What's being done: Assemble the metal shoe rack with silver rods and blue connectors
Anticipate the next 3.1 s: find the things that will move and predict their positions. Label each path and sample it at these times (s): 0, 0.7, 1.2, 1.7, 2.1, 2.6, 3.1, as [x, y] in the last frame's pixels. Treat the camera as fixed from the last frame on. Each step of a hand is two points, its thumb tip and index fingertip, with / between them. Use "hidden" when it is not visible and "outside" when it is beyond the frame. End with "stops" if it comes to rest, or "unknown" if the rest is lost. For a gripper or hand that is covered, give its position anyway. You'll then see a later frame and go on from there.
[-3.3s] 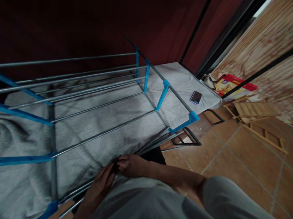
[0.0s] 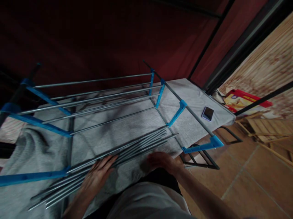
bundle of silver rods: [117, 158] [122, 159] [119, 158] [129, 151] stops
silver rod: hidden hidden hidden [109, 140] [120, 126] [116, 117] [116, 116]
left hand: [111, 168]/[116, 158] [108, 168]/[114, 163] [98, 173]/[112, 159] [97, 151]/[109, 139] [122, 125]/[125, 121] [118, 117]/[121, 114] [119, 116]/[122, 113]
right hand: [154, 154]/[150, 157] [153, 148]/[148, 143] [153, 144]/[151, 137] [157, 127]/[158, 120] [155, 107]/[155, 108] [151, 102]/[151, 103] [162, 106]/[161, 102]

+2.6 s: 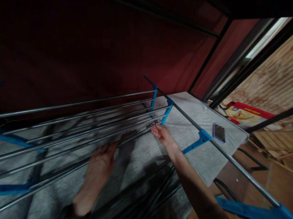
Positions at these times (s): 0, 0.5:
right hand: [155, 125]/[155, 125] [168, 128]/[167, 123]

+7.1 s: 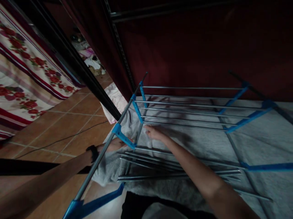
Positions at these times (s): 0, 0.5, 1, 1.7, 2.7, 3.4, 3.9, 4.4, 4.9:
silver rod: hidden hidden hidden [170, 167] [184, 158] [183, 156] [185, 155] [185, 153] [184, 152]
left hand: [130, 146]/[130, 145] [108, 165]/[116, 162] unknown
right hand: [148, 132]/[143, 129] [165, 137]/[161, 134] [187, 184]/[177, 176] [187, 171]/[186, 168] [221, 162]/[215, 161] [221, 160]/[215, 160] [223, 160]/[216, 159] [259, 176]/[269, 167] [256, 170]/[257, 160]

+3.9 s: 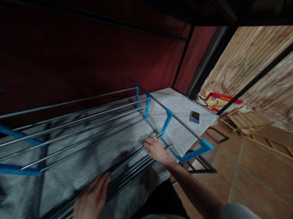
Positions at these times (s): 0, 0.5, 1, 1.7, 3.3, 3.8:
silver rod: [115, 170] [116, 168] [116, 167] [112, 178] [111, 177] [109, 178]
left hand: [109, 184]/[109, 175] [109, 181]/[110, 172] [109, 178]/[111, 169] [111, 181]/[114, 174] outside unknown
right hand: [147, 146]/[143, 149] [165, 140]/[165, 131] [163, 137]/[161, 131] [157, 153]/[158, 140] outside outside

